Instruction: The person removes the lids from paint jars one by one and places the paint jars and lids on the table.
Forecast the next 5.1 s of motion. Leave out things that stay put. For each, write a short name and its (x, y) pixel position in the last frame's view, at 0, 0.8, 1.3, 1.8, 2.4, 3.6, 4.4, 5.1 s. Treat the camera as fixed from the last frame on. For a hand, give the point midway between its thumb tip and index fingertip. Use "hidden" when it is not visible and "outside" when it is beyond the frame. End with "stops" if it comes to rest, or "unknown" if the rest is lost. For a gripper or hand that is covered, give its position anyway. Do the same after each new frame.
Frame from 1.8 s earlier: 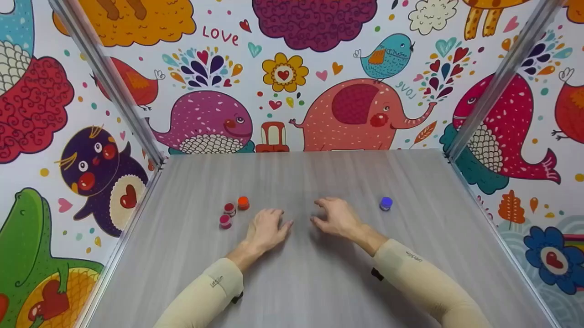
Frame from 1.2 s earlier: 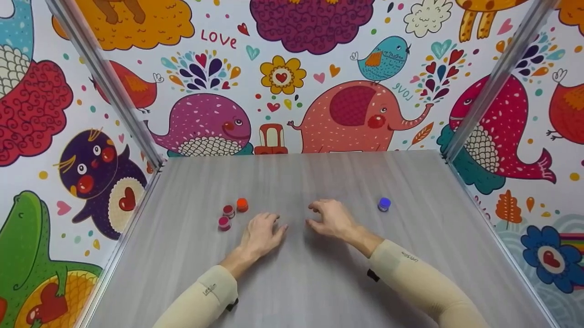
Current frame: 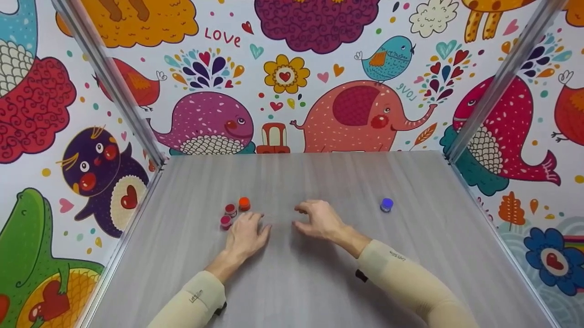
left hand: (266, 225) (251, 225) (240, 224) (231, 224) (225, 227) stops
right hand: (293, 220) (285, 222) (283, 225) (281, 226) (276, 227) (260, 227) (253, 229) (248, 231)

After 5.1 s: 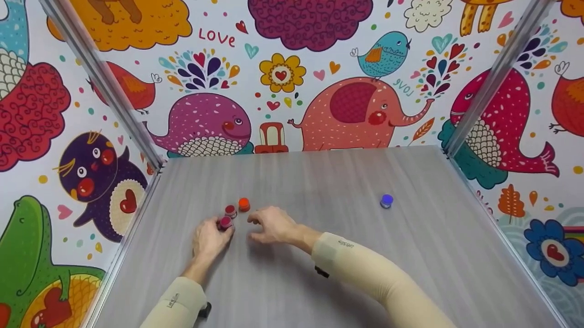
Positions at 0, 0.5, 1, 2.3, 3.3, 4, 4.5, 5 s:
small paint jar with magenta lid: (225, 223) (225, 224) (224, 223) (236, 218) (248, 213) (256, 212) (262, 212) (267, 211)
left hand: (228, 231) (227, 231) (226, 231) (240, 225) (250, 220) (259, 219) (264, 220) (270, 219)
right hand: (249, 232) (247, 233) (247, 232) (248, 221) (249, 217) (254, 215) (259, 216) (263, 215)

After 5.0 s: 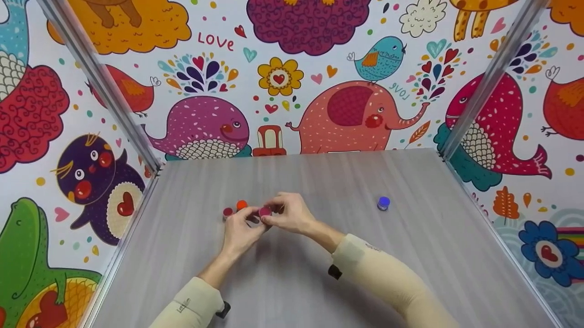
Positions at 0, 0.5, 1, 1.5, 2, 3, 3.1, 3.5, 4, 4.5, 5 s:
small paint jar with magenta lid: (265, 213) (269, 212) (274, 211) (277, 212) (279, 213) (286, 215) (286, 215) (286, 214) (286, 211) stops
left hand: (268, 221) (273, 219) (278, 219) (281, 219) (284, 220) (292, 223) stops
right hand: (261, 217) (265, 215) (271, 215) (274, 215) (275, 217) (283, 220) (284, 220) (283, 217) (286, 215) stops

